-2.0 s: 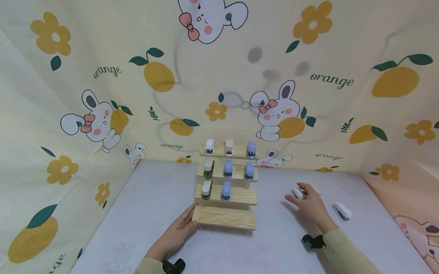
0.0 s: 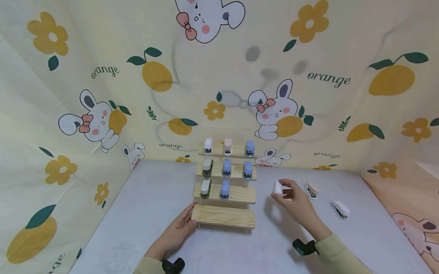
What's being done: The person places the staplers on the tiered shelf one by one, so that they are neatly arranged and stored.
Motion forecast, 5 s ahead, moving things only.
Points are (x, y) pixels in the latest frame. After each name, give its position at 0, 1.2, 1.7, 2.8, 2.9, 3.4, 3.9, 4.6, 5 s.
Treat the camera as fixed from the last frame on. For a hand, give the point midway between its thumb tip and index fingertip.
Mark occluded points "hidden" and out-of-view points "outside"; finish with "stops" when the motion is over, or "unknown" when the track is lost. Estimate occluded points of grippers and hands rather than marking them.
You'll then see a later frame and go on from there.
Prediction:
white mini stapler: (277, 189) (252, 192) (248, 191) stops
right hand: (279, 187) (254, 191) (250, 189) (257, 190) (261, 190) (280, 188) (294, 185) (307, 181) (309, 181)

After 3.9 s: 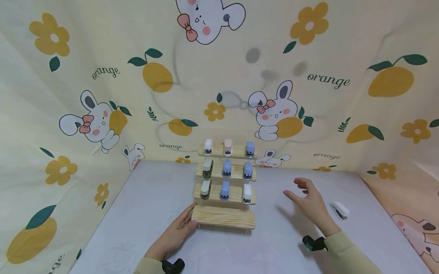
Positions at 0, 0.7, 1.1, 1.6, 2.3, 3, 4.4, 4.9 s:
pink mini stapler: (311, 190) (311, 190) (311, 190) (311, 190) (310, 189) (310, 188) (289, 194) (274, 205)
right hand: (294, 186) (306, 181) (309, 181) (308, 183) (311, 186) (312, 187) (292, 192) (276, 205)

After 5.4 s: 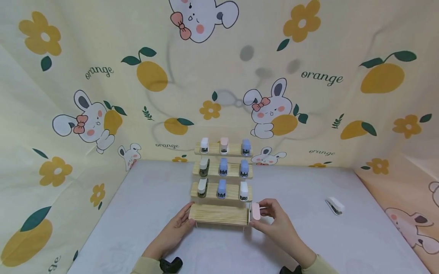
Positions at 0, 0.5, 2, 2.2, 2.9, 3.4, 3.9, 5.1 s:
pink mini stapler: (255, 212) (235, 218) (201, 208) stops
right hand: (258, 213) (239, 221) (205, 214) (205, 214) (219, 219) (258, 201) (298, 187) (334, 189)

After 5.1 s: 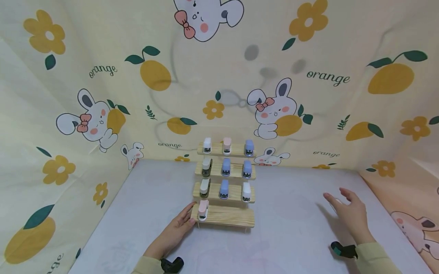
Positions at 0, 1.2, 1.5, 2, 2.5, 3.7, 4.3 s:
white mini stapler: (338, 202) (339, 204) (339, 206) (336, 205) (314, 202) (260, 216) (242, 218)
right hand: (338, 191) (337, 198) (337, 202) (337, 201) (314, 200) (263, 217) (245, 220)

